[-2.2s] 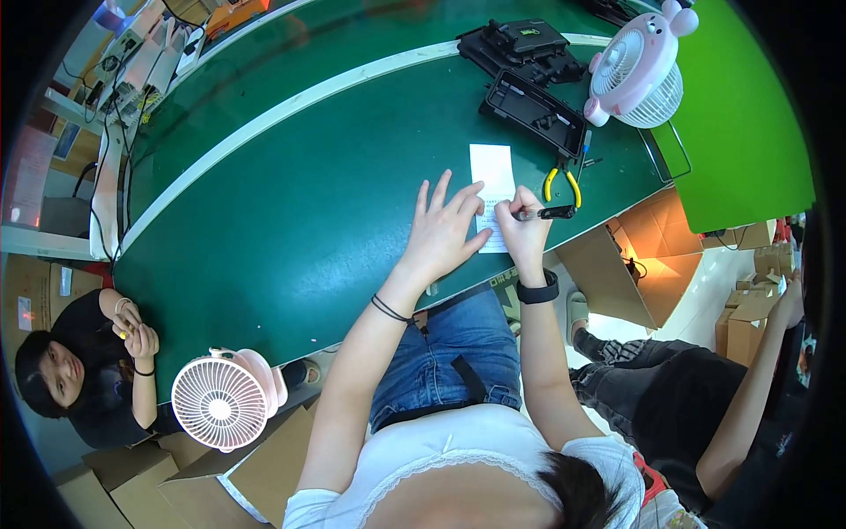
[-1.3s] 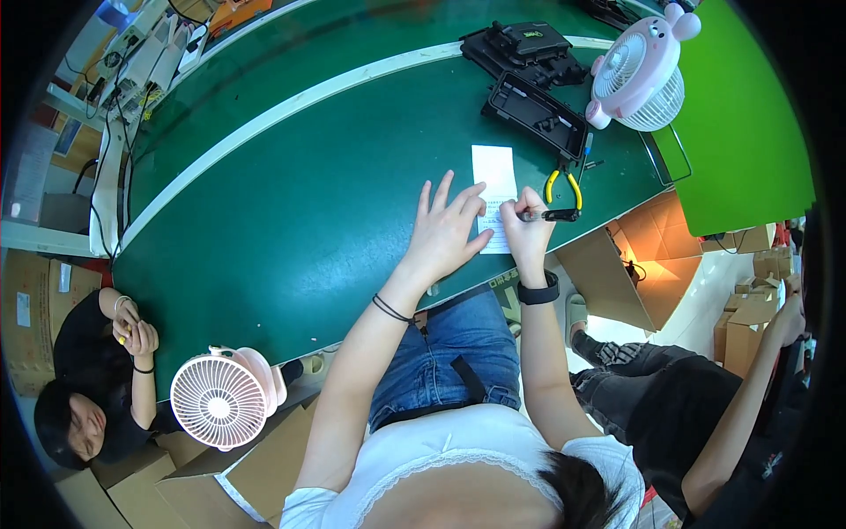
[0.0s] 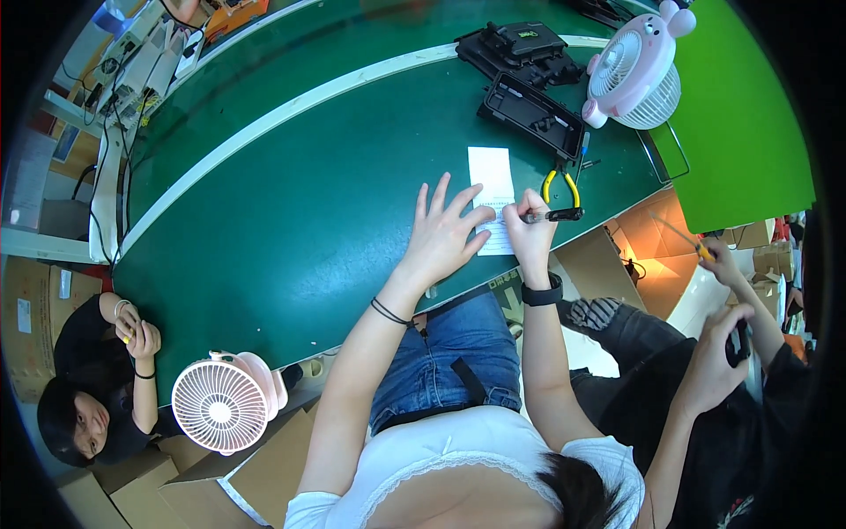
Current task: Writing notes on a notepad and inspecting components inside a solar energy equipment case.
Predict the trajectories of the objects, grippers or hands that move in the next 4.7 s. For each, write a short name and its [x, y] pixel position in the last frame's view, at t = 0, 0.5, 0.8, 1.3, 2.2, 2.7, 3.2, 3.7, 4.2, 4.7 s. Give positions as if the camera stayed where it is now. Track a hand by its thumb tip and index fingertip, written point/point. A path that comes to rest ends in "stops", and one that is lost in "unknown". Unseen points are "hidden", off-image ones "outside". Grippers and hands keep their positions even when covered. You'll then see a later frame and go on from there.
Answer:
black pen: [553, 216] [554, 217] [552, 216] [556, 217] [557, 219] [558, 219] [557, 219] [560, 227] [546, 223] [534, 223]
right hand: [508, 204]/[522, 216] [510, 202]/[523, 215] [510, 204]/[524, 216] [513, 202]/[526, 216] [516, 205]/[529, 218] [517, 204]/[530, 217] [520, 207]/[531, 219] [525, 198]/[537, 218] [541, 192]/[544, 210] [520, 200]/[524, 192]

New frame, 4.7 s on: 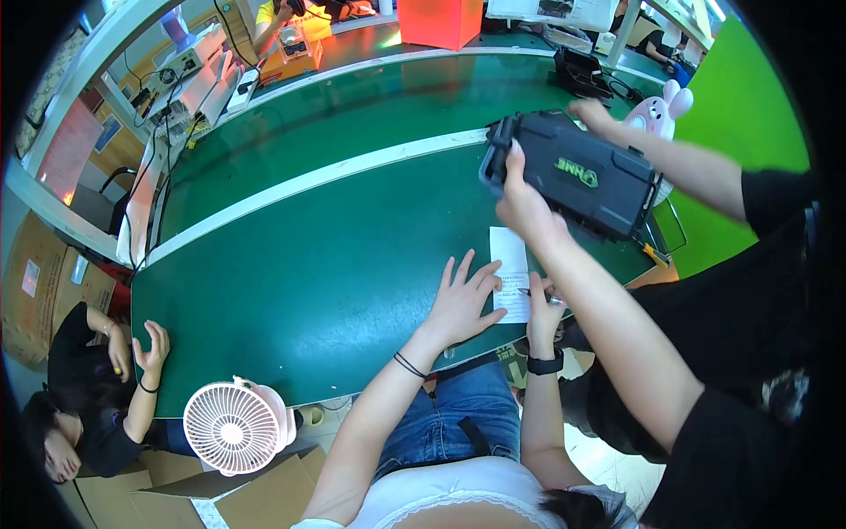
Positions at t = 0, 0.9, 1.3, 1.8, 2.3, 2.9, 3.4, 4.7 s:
black pen: [542, 295] [552, 299] [554, 298] [554, 296] [556, 301] [556, 296] stops
right hand: [532, 274]/[535, 267] [515, 280]/[526, 293] [518, 281]/[528, 293] [517, 279]/[529, 291] [522, 283]/[532, 297] stops

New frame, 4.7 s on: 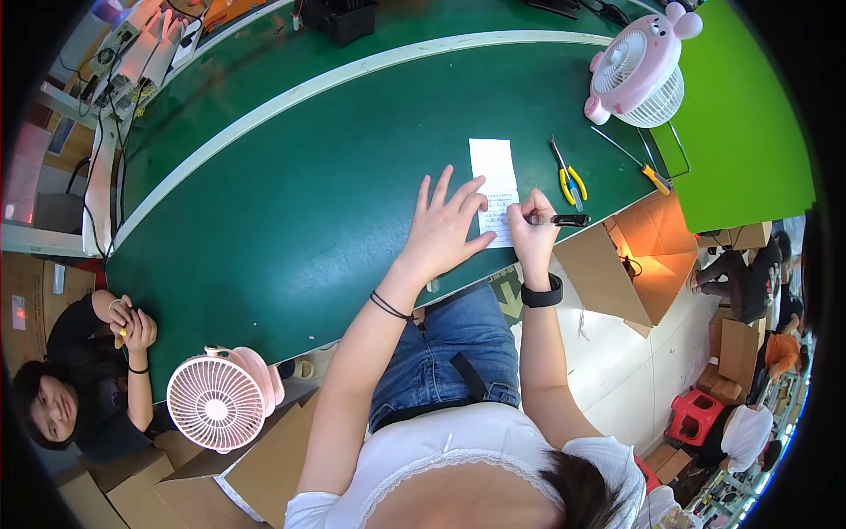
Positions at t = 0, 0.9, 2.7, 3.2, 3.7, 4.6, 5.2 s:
black pen: [556, 220] [558, 221] [564, 221] [566, 222] [572, 231] [583, 250] [551, 155]

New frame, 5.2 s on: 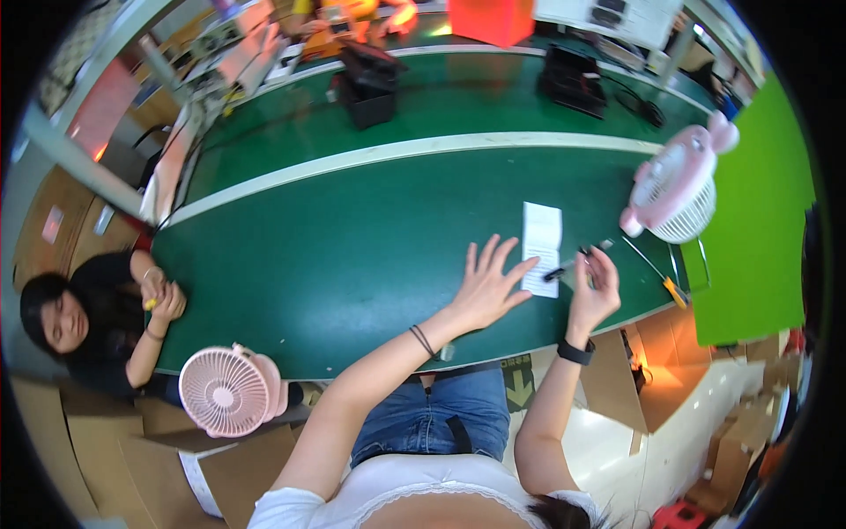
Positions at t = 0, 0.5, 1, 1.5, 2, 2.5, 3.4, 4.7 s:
black pen: [575, 262] [579, 240] hidden hidden hidden hidden [559, 259] [559, 259]
black solar equipment case with hinged lid: [368, 86] [368, 86] [368, 86] [370, 79] [392, 71] [395, 80] [407, 275] [434, 272]
coiled black cable: hidden hidden hidden hidden hidden hidden [406, 298] [304, 247]
left hand: [527, 293]/[536, 258] [426, 255]/[421, 228] [397, 330]/[394, 316] [408, 337]/[406, 326] [404, 344]/[403, 329] [395, 344]/[396, 333] [394, 315]/[377, 266] [391, 353]/[410, 345]
right hand: [586, 261]/[598, 253] [589, 237]/[592, 229] [487, 156]/[485, 141] [362, 121]/[370, 102] [368, 107]/[400, 94] [377, 96]/[415, 88] [461, 340]/[462, 329] [487, 338]/[494, 327]

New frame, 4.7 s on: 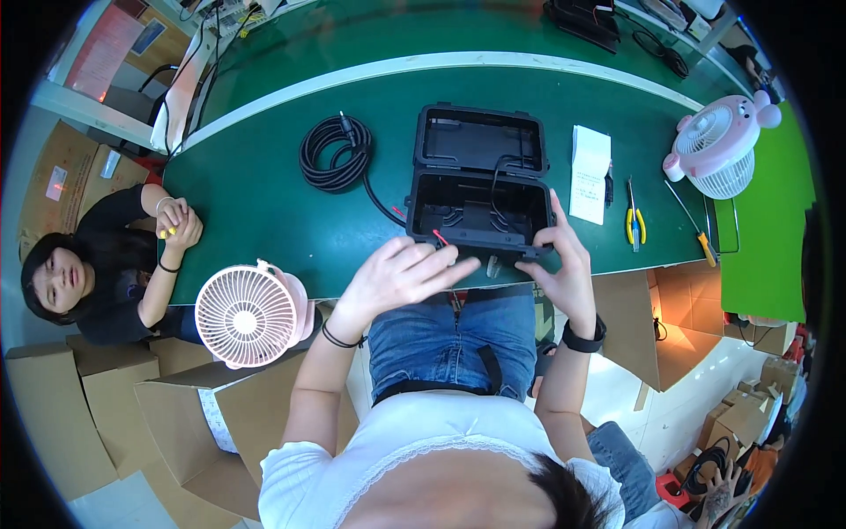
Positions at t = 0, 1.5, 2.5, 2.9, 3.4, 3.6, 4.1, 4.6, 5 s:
black solar equipment case with hinged lid: [480, 183] [463, 204] [450, 183] [451, 172] [445, 179] [449, 188] [449, 195] [451, 189] [452, 200]
left hand: [430, 268]/[453, 260] [456, 274]/[487, 237] [450, 235]/[423, 212] [429, 218]/[394, 182] [426, 221]/[388, 190] [425, 233]/[390, 198] [406, 188]/[398, 181] [399, 188]/[384, 156] [399, 198]/[387, 176]
right hand: [529, 260]/[540, 246] [523, 145]/[520, 116] [482, 239]/[520, 157] [496, 191]/[515, 154] [495, 204]/[514, 161] [497, 217]/[517, 172] [494, 223]/[519, 181] [502, 211]/[521, 199] [515, 214]/[528, 209]

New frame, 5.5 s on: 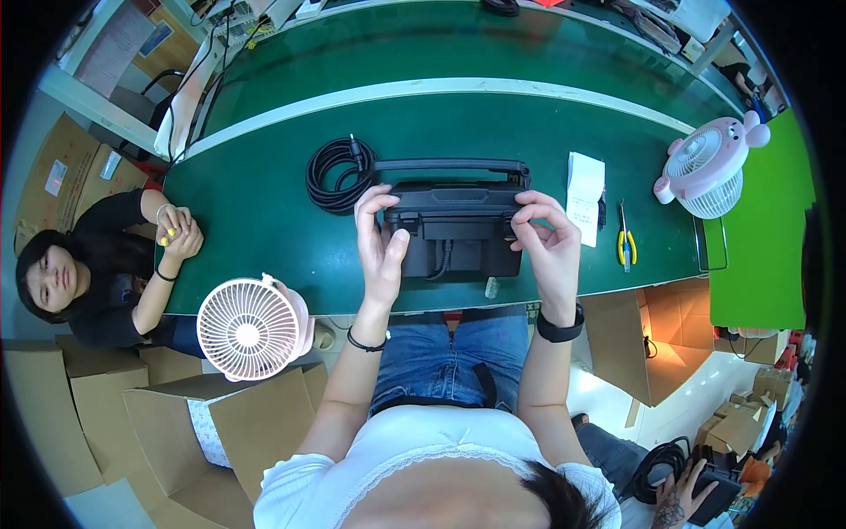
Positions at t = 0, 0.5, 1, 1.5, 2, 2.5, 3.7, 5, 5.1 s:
black solar equipment case with hinged lid: [455, 222] [449, 220] [445, 206] [451, 222] [449, 206] [446, 195] [463, 216] [456, 192] [455, 188]
left hand: [407, 232]/[391, 197] [405, 232]/[388, 201] [397, 211]/[387, 184] [401, 234]/[389, 200] [402, 212]/[388, 172] [404, 199]/[387, 159] [456, 253]/[469, 218] [450, 204]/[451, 171] [450, 196]/[448, 162]
right hand: [517, 221]/[514, 210] [507, 201]/[505, 187] [498, 205]/[508, 175] [504, 211]/[514, 201] [506, 203]/[515, 170] [498, 192]/[509, 162] [517, 199]/[518, 183] [519, 209]/[517, 201] [529, 212]/[527, 206]

